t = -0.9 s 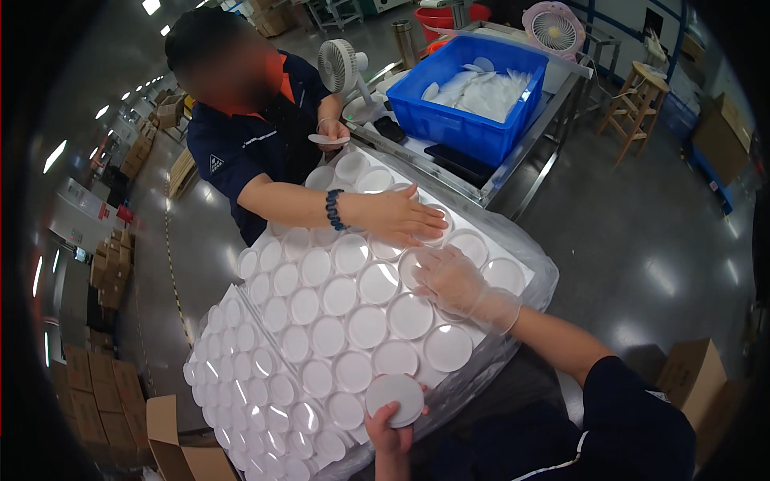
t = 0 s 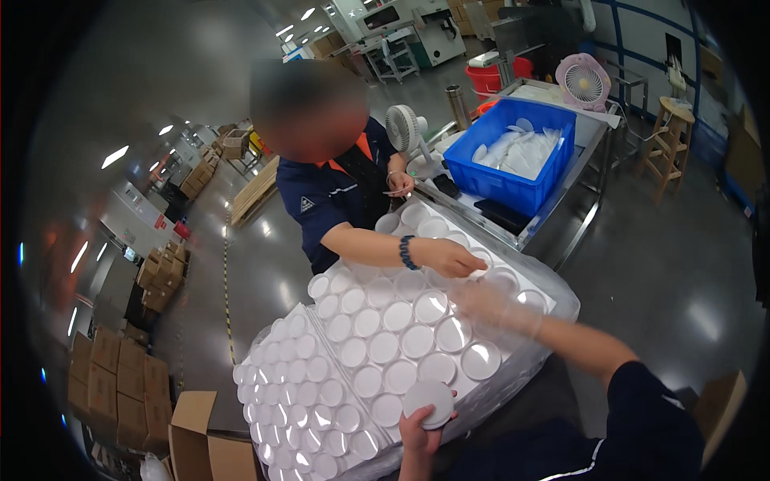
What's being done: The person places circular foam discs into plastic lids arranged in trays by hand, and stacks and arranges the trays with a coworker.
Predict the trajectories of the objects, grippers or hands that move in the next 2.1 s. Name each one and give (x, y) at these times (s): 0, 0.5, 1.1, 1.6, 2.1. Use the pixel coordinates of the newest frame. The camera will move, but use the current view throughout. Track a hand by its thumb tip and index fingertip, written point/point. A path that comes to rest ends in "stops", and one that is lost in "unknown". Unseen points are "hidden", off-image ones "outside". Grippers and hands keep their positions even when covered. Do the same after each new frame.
stack of white foam discs: (428, 404) (433, 408) (444, 404) (457, 434) (457, 453)
left hand: (427, 406)/(430, 384) (420, 405)/(427, 391) (437, 407)/(439, 389) (453, 434)/(454, 414) (458, 444)/(459, 424)
right hand: (457, 325)/(448, 303) (449, 399)/(451, 386) (468, 396)/(468, 396) (468, 449)/(453, 410) (468, 470)/(436, 439)

